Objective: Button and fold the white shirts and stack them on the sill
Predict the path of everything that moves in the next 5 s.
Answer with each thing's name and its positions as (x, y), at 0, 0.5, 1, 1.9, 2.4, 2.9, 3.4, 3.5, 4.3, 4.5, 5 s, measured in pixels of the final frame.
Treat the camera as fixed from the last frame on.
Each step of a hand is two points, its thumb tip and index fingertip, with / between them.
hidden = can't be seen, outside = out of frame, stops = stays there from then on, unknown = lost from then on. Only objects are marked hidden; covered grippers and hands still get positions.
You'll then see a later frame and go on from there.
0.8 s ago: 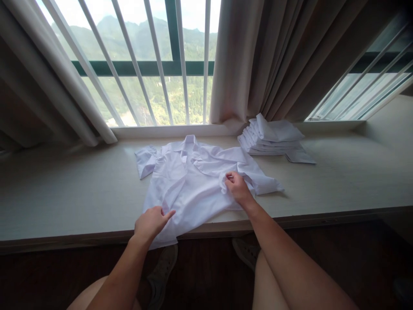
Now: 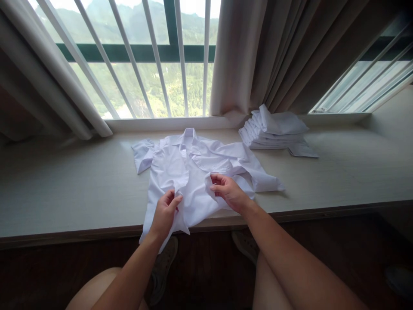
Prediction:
white collared shirt: (194, 177) (194, 175) (194, 175) (193, 177) (194, 178) (195, 179) (195, 179) (195, 179) (196, 180) (196, 179) (199, 169)
left hand: (182, 195)/(182, 197) (185, 193)/(185, 199) (186, 193)/(187, 199) (189, 196)/(189, 197) (190, 194)/(191, 192) (190, 193)/(188, 197) (191, 194)/(190, 199) (191, 194)/(191, 199) (193, 194)/(193, 198) (194, 189)/(194, 194) (198, 163)/(198, 168)
right hand: (210, 189)/(206, 180) (212, 186)/(209, 181) (199, 192)/(200, 193) (193, 198)/(192, 196) (194, 197)/(191, 194) (194, 199)/(190, 195) (196, 198)/(190, 197) (196, 198)/(191, 198) (195, 197)/(194, 197) (196, 193)/(195, 192) (200, 166)/(199, 165)

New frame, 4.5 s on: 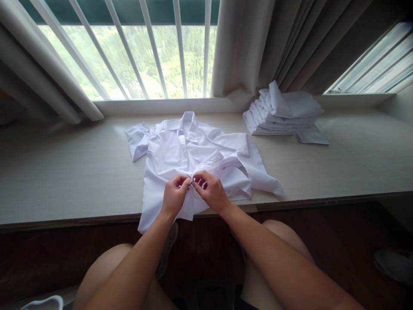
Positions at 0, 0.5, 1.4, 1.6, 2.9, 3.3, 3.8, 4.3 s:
white collared shirt: (194, 167) (197, 156) (196, 153) (195, 154) stops
left hand: (192, 178)/(192, 183) (196, 150)/(197, 155) (192, 149)/(193, 153) (191, 150)/(192, 154) (196, 152)/(198, 153) stops
right hand: (193, 182)/(193, 181) (198, 153)/(198, 152) stops

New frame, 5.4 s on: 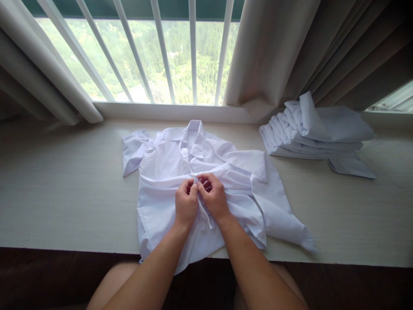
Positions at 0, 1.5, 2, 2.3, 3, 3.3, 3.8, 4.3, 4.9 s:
left hand: (198, 184)/(201, 182) (206, 187)/(201, 183) stops

